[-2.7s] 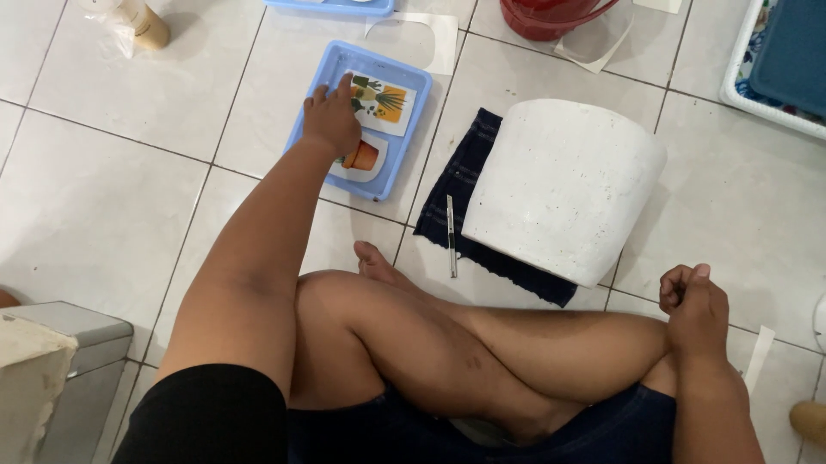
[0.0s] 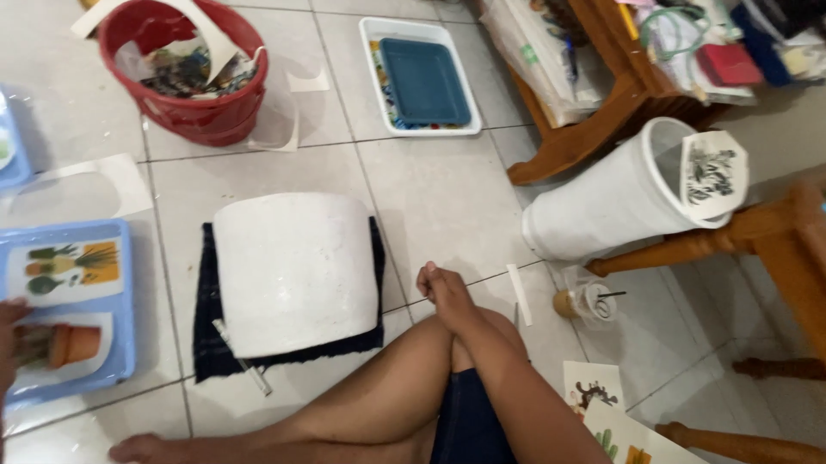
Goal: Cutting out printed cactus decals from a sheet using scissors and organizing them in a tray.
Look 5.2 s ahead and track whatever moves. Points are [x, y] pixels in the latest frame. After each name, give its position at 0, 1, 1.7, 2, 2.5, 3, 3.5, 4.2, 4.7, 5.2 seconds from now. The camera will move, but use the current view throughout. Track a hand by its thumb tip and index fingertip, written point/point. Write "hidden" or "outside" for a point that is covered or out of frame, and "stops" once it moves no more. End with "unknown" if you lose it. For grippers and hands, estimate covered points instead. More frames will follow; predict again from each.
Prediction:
rectangular green and yellow cactus decal: [70, 269] [70, 269] [70, 269] [74, 271] [73, 272] [66, 274] [62, 275] [61, 277] [56, 281] [52, 284]
left hand: [23, 287]/[25, 285] [3, 306]/[9, 300] [4, 296]/[13, 298] [8, 282]/outside [14, 281]/[6, 299] [4, 284]/[8, 288] [2, 284]/[5, 287] outside/[0, 289] outside outside

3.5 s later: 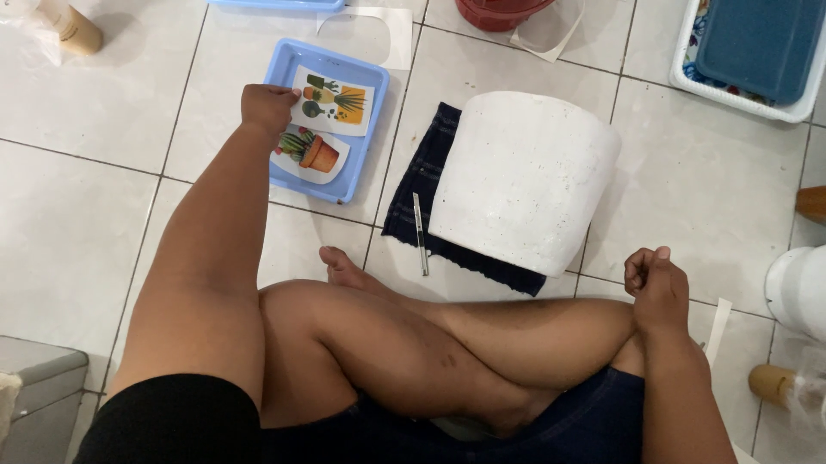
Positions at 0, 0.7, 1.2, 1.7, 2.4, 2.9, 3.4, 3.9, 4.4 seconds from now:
rectangular green and yellow cactus decal: [332, 102] [329, 104] [328, 105] [325, 106] [327, 100] [318, 90] [315, 78] [313, 81] [323, 86]
left hand: [299, 91]/[298, 95] [296, 86]/[295, 94] [295, 82]/[294, 92] [294, 84]/[295, 94] [295, 78]/[296, 88] [286, 70]/[288, 73] [281, 65]/[283, 65] [279, 66]/[282, 69] [279, 95]/[278, 76]
right hand: [666, 242]/[627, 282] [664, 243]/[628, 281] [666, 243]/[629, 282] [666, 243]/[630, 281] [667, 243]/[630, 282] [666, 241]/[628, 280] [666, 242]/[629, 281] [666, 241]/[629, 279] [618, 214]/[598, 233]

